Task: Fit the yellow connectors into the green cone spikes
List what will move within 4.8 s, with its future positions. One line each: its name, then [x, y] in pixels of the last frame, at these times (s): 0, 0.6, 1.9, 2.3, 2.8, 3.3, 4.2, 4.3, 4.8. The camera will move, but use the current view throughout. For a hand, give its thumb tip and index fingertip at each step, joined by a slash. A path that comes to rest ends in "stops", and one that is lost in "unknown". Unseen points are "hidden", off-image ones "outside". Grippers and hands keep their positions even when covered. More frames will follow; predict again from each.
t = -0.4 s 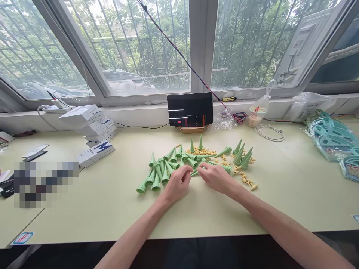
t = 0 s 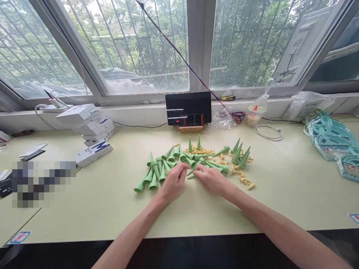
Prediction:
left hand: [185, 169]/[189, 172] [181, 171]/[189, 175] [198, 181]/[197, 172] [196, 175]/[199, 175] [195, 176]/[201, 177] [196, 178]/[201, 181] [197, 178]/[195, 180] stops
right hand: [204, 176]/[197, 177] [201, 179]/[194, 180] [196, 166]/[198, 165] [197, 164]/[198, 163] [197, 164]/[196, 163] [197, 165]/[194, 162] [215, 155]/[212, 158] [214, 156]/[212, 158] [214, 159]/[212, 161]

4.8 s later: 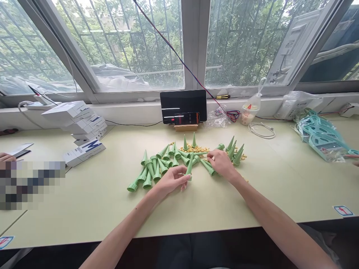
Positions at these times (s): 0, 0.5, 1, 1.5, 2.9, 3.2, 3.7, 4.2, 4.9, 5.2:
green cone spike: [190, 168] [190, 168] [190, 168] [190, 167] [184, 162] stops
left hand: [193, 176]/[191, 179] [193, 176]/[190, 178] [193, 176]/[190, 178] [192, 176]/[189, 178] [183, 166]/[189, 166] stops
right hand: [209, 158]/[207, 160] [208, 159]/[208, 163] [208, 159]/[208, 162] [209, 152]/[209, 155] [193, 162]/[194, 168] [194, 160]/[195, 167] [193, 162]/[195, 168] [190, 165]/[190, 169] stops

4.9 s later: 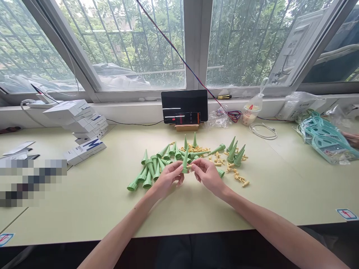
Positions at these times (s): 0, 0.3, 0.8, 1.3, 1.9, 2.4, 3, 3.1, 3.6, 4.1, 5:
left hand: [184, 166]/[191, 167] [184, 166]/[191, 167] [185, 167]/[190, 167] [185, 166]/[190, 167] [185, 167]/[189, 168] [185, 167]/[189, 167] [188, 169]/[191, 166] [188, 170]/[191, 166] [188, 170]/[192, 166] [189, 169]/[191, 166] [189, 172]/[192, 167]
right hand: [191, 165]/[192, 168] [192, 164]/[192, 168] [192, 165]/[191, 168] [192, 167]/[190, 167] [191, 168]/[190, 171] [191, 167]/[191, 171] [192, 167]/[192, 173] [192, 166]/[193, 173] [192, 166]/[195, 176] [192, 166]/[192, 170] [193, 166]/[197, 176]

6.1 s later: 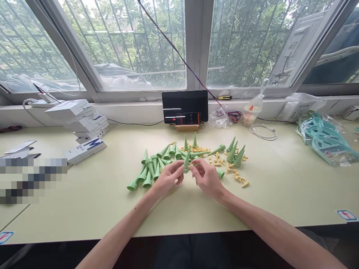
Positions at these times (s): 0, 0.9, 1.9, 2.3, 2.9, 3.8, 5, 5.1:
right hand: [191, 167]/[191, 167] [191, 167]/[194, 176] [192, 163]/[195, 177] [192, 163]/[196, 177] [192, 167]/[194, 175] [191, 164]/[197, 176] [191, 166]/[192, 171] [192, 167]/[193, 173]

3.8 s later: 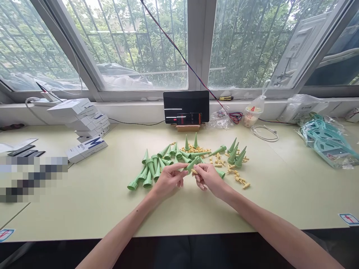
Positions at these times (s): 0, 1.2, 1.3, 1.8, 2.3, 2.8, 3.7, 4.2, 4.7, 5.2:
left hand: [189, 172]/[192, 165] [187, 166]/[187, 165] [187, 166]/[188, 166] [188, 168]/[188, 169] [188, 169]/[189, 169] [187, 170]/[190, 164] [187, 167]/[186, 175] [188, 170]/[187, 176] [188, 172]/[187, 170] [188, 169]/[188, 170]

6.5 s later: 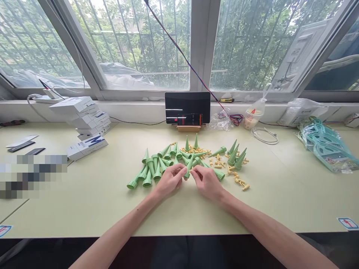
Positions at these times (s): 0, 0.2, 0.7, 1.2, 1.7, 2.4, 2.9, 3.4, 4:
green cone spike: [189, 167] [189, 166] [190, 165] [190, 164] [189, 166] [186, 171] stops
left hand: [188, 168]/[186, 177] [189, 170]/[188, 176] [189, 170]/[188, 174] [189, 170]/[188, 173] [189, 171]/[187, 167] [191, 174]/[190, 174] [190, 174]/[189, 172] [183, 165]/[182, 173] [184, 167]/[185, 170]
right hand: [193, 172]/[197, 181] [192, 171]/[197, 179] [192, 170]/[197, 178] [192, 169]/[196, 178] [197, 162]/[197, 167] [197, 164]/[197, 169] [195, 165]/[195, 172] [196, 165]/[196, 172] [214, 152]/[212, 153]

